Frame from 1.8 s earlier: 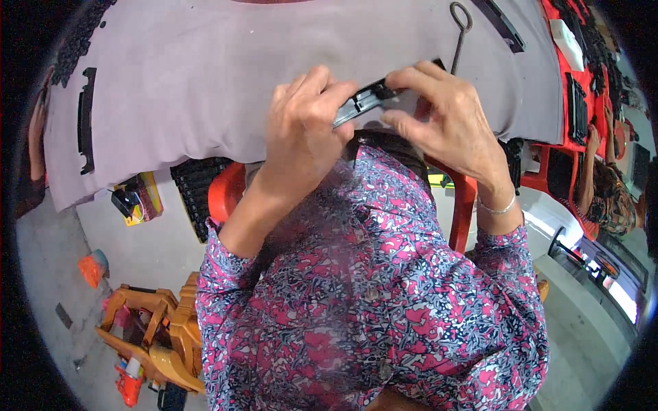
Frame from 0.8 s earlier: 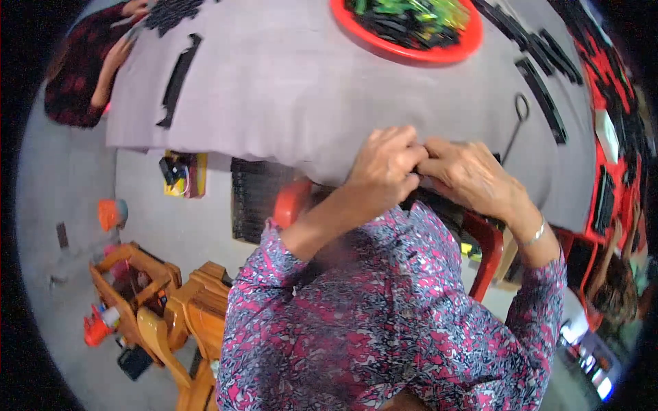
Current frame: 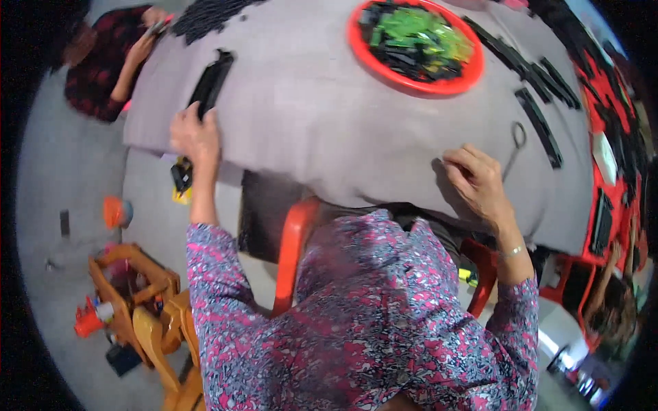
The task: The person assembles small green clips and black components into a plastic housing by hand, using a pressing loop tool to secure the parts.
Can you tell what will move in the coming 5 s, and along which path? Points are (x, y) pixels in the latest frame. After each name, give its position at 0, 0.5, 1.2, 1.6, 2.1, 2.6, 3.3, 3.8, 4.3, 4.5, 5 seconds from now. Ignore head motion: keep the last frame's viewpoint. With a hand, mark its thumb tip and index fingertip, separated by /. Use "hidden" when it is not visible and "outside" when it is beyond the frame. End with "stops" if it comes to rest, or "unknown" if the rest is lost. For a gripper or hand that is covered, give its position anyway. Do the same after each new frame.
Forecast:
long black plastic housing: (540, 125) (537, 115) (479, 133) (441, 163) (432, 154) stops
small translucent green clip: hidden hidden hidden hidden hidden hidden (466, 51) (460, 155) (430, 158) stops
left hand: (209, 114)/(193, 105) (192, 117)/(176, 111) (305, 120)/(277, 77) (395, 155)/(407, 124) (392, 164)/(393, 139) (393, 168)/(396, 139) (395, 170)/(398, 143) (394, 168)/(395, 145) (408, 179)/(415, 148) (418, 173)/(422, 152) (423, 156)/(429, 145)
right hand: (451, 167)/(448, 159) (533, 128)/(545, 122) (497, 144)/(481, 139) (464, 168)/(438, 170) (473, 125)/(471, 131) (463, 65)/(462, 60) (468, 55)/(470, 53) (469, 156)/(467, 148) (446, 164)/(445, 157) (444, 162)/(445, 156) (440, 156)/(442, 153)

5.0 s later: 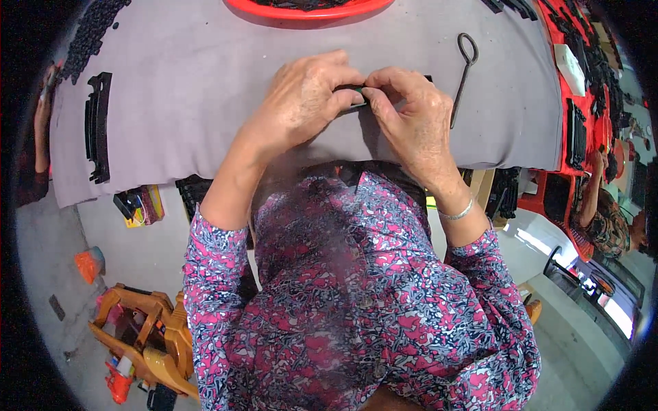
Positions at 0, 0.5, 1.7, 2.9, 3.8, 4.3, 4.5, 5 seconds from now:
long black plastic housing: (356, 99) (357, 98) (349, 106) (349, 105) (347, 105) (350, 103) (348, 109) (355, 128)
metal loop-handled pressing tool: (464, 78) (464, 78) (462, 80) (471, 71) (455, 68) (474, 47) (471, 57) (459, 66)
small translucent green clip: (359, 94) (359, 91) (347, 101) (347, 101) (347, 101) (349, 99) (349, 103) (357, 123)
left hand: (351, 94)/(356, 80) (348, 91)/(349, 78) (325, 125)/(335, 91) (337, 125)/(334, 100) (338, 122)/(334, 92) (339, 122)/(334, 97) (336, 124)/(336, 101) (340, 143)/(342, 116)
right hand: (373, 90)/(375, 85) (380, 112)/(374, 95) (464, 58)/(474, 53) (526, 31)/(499, 71) (478, 26)/(458, 66) outside/(496, 39) (452, 18)/(463, 50) (425, 14)/(432, 13)

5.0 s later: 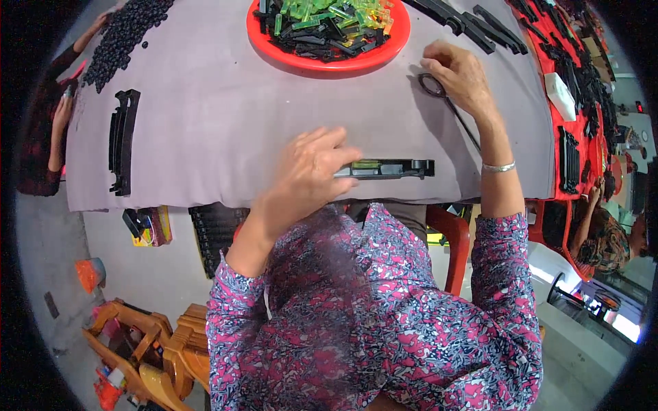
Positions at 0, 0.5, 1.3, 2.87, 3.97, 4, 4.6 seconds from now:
long black plastic housing: (364, 169) (364, 168) (365, 165) (363, 166) (362, 162) (364, 161) (375, 160)
small flat black plastic piece: hidden (353, 36) (381, 118) (378, 160) (383, 158) (383, 157) (391, 149)
left hand: (350, 182)/(352, 157) (354, 180)/(355, 156) (360, 121)/(359, 111) (360, 178)/(361, 156) (353, 178)/(370, 160) stops
right hand: (425, 62)/(430, 60) (356, 29)/(359, 22) (394, 119)/(397, 109) (393, 155)/(396, 152) (399, 152)/(408, 141) (398, 152)/(407, 141) (391, 158)/(396, 141)

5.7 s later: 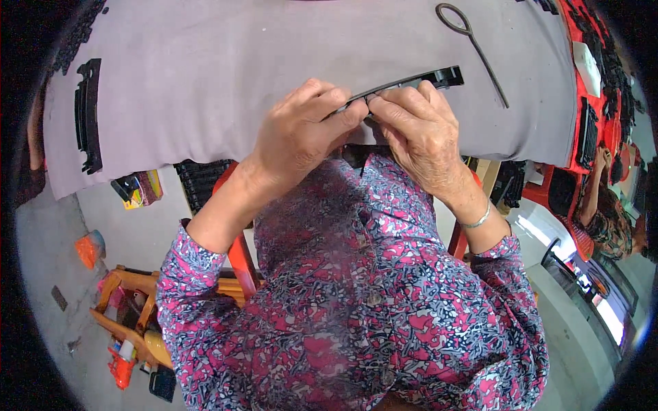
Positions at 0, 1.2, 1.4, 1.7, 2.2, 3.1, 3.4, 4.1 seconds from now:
long black plastic housing: (370, 97) (380, 83) (381, 83) (381, 83) (380, 84) (382, 90) (382, 87) hidden
metal loop-handled pressing tool: (478, 51) (475, 40) (475, 36) (472, 44) (513, 68) (503, 88) (510, 75) (512, 67)
left hand: (342, 128)/(362, 107) (361, 105)/(380, 91) (363, 104)/(379, 89) (366, 105)/(379, 89) (368, 112)/(381, 86) (371, 127)/(388, 95) (368, 120)/(389, 90) unknown
right hand: (380, 121)/(372, 105) (454, 22)/(468, 25) (443, 11)/(464, 19) (449, 12)/(458, 16) (553, 28)/(520, 68) (469, 77)/(469, 100) (525, 45)/(500, 85) (526, 42)/(502, 81)

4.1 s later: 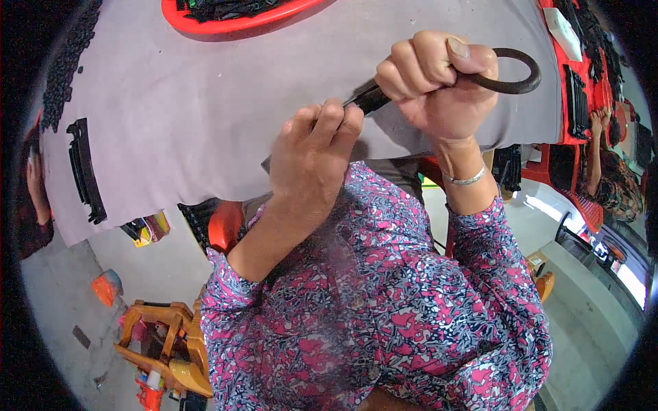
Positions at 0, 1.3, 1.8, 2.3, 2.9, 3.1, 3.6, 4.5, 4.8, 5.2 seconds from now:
metal loop-handled pressing tool: (440, 78) (432, 70) (424, 75) (427, 64) (427, 65) (427, 63) (434, 55) (353, 135) (355, 139) (479, 75)
right hand: (464, 40)/(451, 83) (457, 36)/(443, 74) (445, 38)/(435, 75) (459, 24)/(437, 69) (456, 31)/(439, 70) (451, 26)/(438, 68) (455, 19)/(440, 58) (356, 126)/(359, 127) (366, 143)/(352, 143) (512, 30)/(491, 81)

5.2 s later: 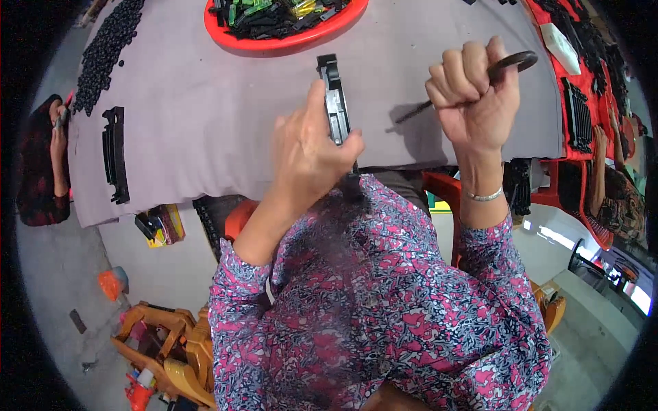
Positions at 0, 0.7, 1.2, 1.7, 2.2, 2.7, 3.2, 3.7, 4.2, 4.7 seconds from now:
long black plastic housing: (338, 121) (350, 133) (353, 130) (352, 130) (355, 131) stops
metal loop-handled pressing tool: (468, 84) (396, 60) (386, 51) (378, 49) (373, 49) (370, 53) (391, 58) (390, 56) (384, 60) (392, 58)
left hand: (354, 132)/(322, 80) (361, 162)/(344, 117) (365, 173)/(359, 129) (359, 171)/(357, 129) (363, 174)/(358, 130) (365, 171)/(363, 132) stops
right hand: (492, 41)/(479, 89) (420, 2)/(416, 56) outside/(389, 39) outside/(390, 36) (377, 2)/(385, 38) (371, 7)/(377, 42) (398, 2)/(402, 41) (395, 3)/(400, 44) (385, 9)/(391, 47) (395, 7)/(403, 47)

